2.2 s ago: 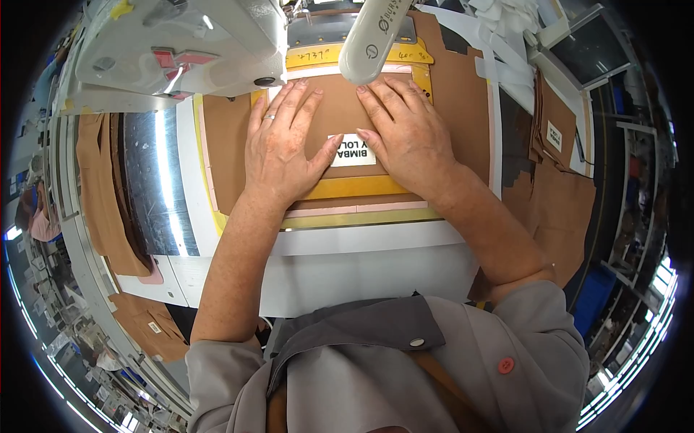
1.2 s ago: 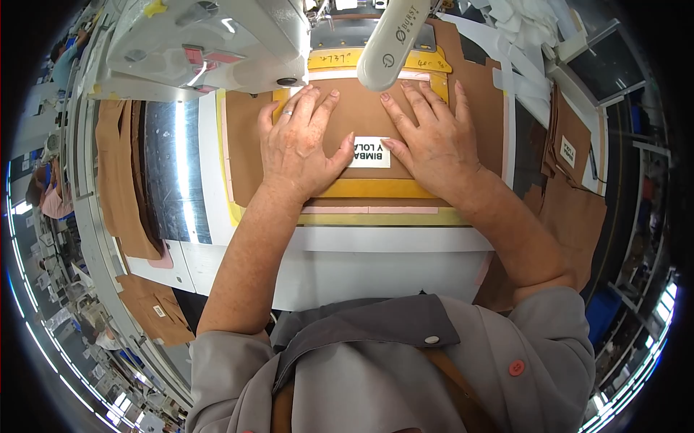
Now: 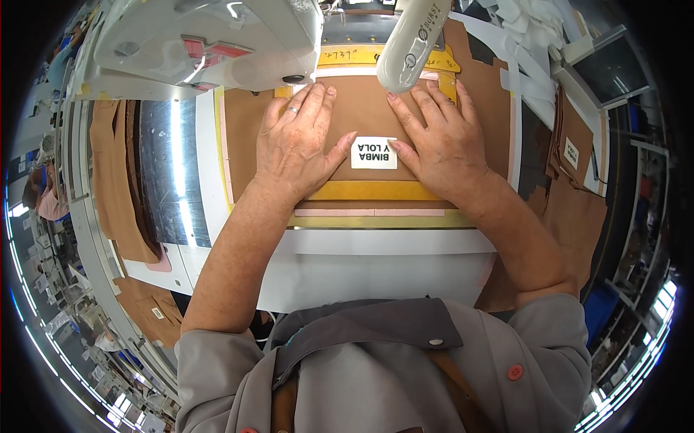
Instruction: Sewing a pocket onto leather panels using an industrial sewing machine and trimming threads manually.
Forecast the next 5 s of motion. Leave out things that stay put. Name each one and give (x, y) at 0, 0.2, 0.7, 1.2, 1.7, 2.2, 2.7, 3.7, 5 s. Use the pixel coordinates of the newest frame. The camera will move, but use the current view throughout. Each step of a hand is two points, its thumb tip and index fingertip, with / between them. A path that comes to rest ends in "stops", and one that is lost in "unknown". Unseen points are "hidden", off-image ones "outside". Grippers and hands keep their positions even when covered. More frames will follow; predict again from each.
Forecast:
brown panel with labeled pocket: (369, 123) (369, 123) (362, 121) (356, 119) (342, 119) (324, 119) (308, 122) (286, 122) (271, 126)
left hand: (349, 135)/(329, 91) (346, 134)/(332, 89) (335, 130)/(320, 90) (330, 129)/(320, 86) (335, 141)/(323, 86) (324, 142)/(311, 84) (311, 140)/(293, 85) (294, 130)/(273, 92) (302, 125)/(305, 90)
right hand: (394, 143)/(394, 100) (393, 142)/(394, 99) (384, 140)/(387, 99) (375, 142)/(379, 98) (360, 143)/(366, 97) (351, 143)/(357, 96) (344, 147)/(354, 93) (327, 141)/(335, 93) (317, 140)/(317, 101)

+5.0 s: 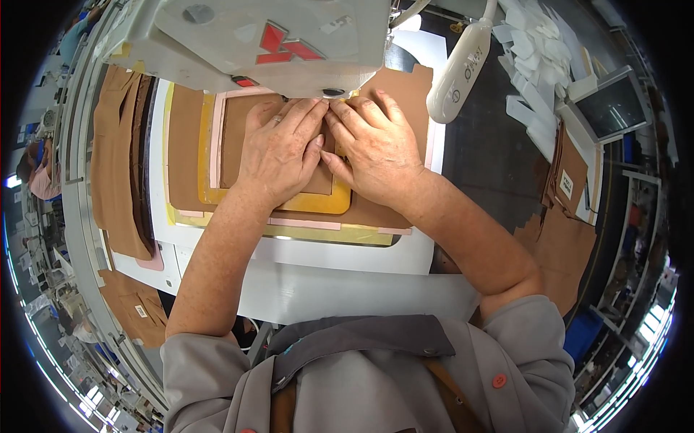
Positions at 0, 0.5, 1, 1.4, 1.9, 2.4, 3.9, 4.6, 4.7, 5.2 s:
left hand: (315, 138)/(322, 104) (325, 136)/(332, 101) (324, 135)/(331, 99) (324, 143)/(331, 104) (325, 144)/(333, 105) (326, 154)/(335, 121) (320, 156)/(338, 121) (318, 156)/(335, 120) (318, 156)/(334, 120) (297, 159)/(316, 117)
right hand: (329, 155)/(332, 116) (348, 160)/(343, 124) (348, 158)/(343, 124) (347, 157)/(343, 125) (348, 157)/(344, 123) (352, 159)/(343, 124) (338, 201)/(338, 164) (335, 200)/(338, 172) (336, 199)/(338, 173) (343, 201)/(334, 170)

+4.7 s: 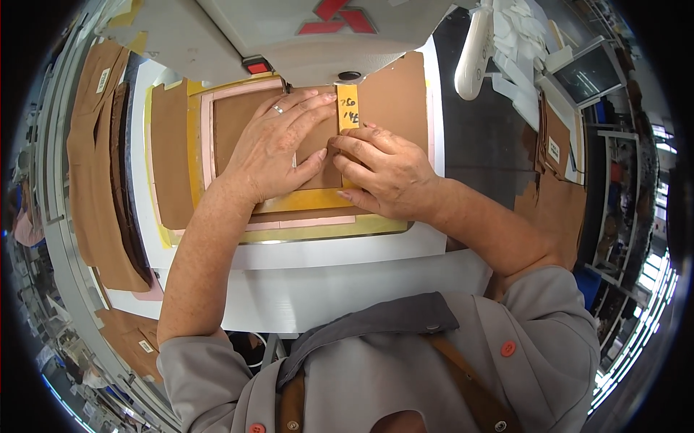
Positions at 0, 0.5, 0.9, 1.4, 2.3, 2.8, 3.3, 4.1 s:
brown panel with labeled pocket: (275, 132) (277, 133) (278, 132) (277, 133) (278, 133) (277, 129) (275, 112) (275, 101)
left hand: (319, 150)/(333, 112) (297, 156)/(314, 110) (304, 160)/(328, 113) (306, 158)/(331, 105) (308, 159)/(333, 108) (306, 155)/(328, 104) (315, 143)/(332, 106) (317, 144)/(331, 116)
right hand: (344, 192)/(344, 165) (350, 193)/(340, 162) (347, 193)/(342, 164) (349, 194)/(339, 162) (347, 195)/(339, 163) (345, 188)/(340, 160) (343, 167)/(343, 146) (353, 149)/(349, 118)

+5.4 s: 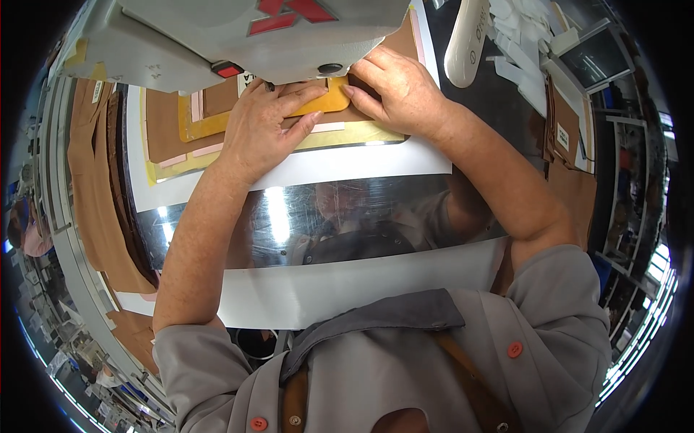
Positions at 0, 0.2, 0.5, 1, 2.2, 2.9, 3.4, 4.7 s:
brown panel with labeled pocket: (260, 87) (261, 87) (268, 89) (274, 87) (299, 42) (363, 34) (372, 44) (364, 230)
left hand: (317, 118)/(320, 91) (315, 115)/(312, 87) (312, 108)/(303, 85) (280, 133)/(260, 103) (241, 234)/(198, 208) (239, 225)/(210, 196) (279, 162)/(264, 138) (305, 243)/(294, 235)
right hand: (348, 90)/(343, 70) (348, 84)/(343, 64) (348, 73)/(343, 55) (346, 74)/(340, 57) (395, 71)/(402, 44) (449, 100)/(456, 73) (458, 111)/(458, 105) (429, 261)/(435, 242)

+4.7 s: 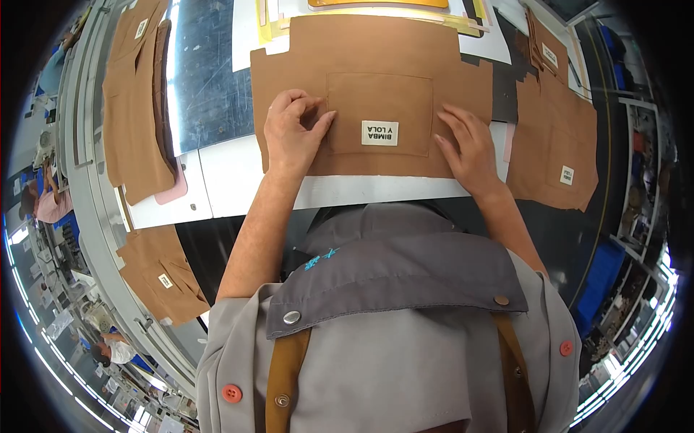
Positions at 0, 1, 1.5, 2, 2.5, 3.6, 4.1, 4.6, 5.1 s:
left hand: (325, 114)/(316, 105) (327, 108)/(323, 108) (294, 126)/(291, 126) (333, 150)/(327, 148) (324, 147)/(322, 149) (322, 127)/(329, 140) (327, 174)/(317, 182) (326, 102)/(320, 101) (282, 99)/(279, 101)
right hand: (439, 138)/(443, 117) (396, 100)/(397, 65) (396, 100)/(397, 64) (398, 98)/(397, 62) (396, 98)/(397, 62) (317, 82)/(301, 52) (318, 81)/(303, 55) (331, 66)/(317, 52) (324, 74)/(316, 58)

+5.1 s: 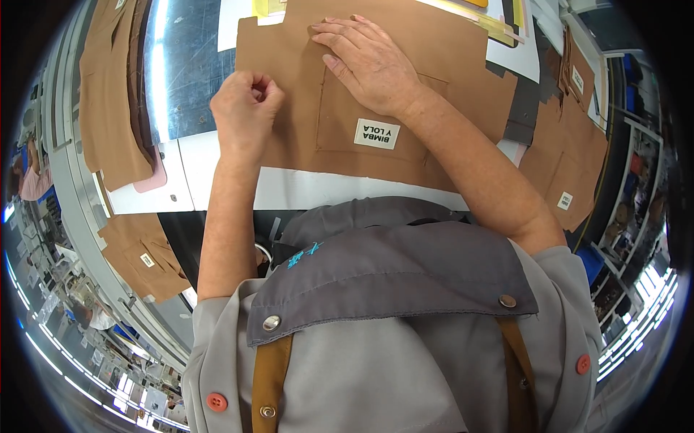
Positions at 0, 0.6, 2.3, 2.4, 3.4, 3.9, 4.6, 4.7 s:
left hand: (274, 85)/(270, 88) (319, 83)/(312, 82) (307, 77)/(302, 76) (302, 77)/(298, 76) (298, 95)/(293, 96) (317, 88)/(311, 90) (317, 92)/(301, 80) (326, 98)/(310, 80)

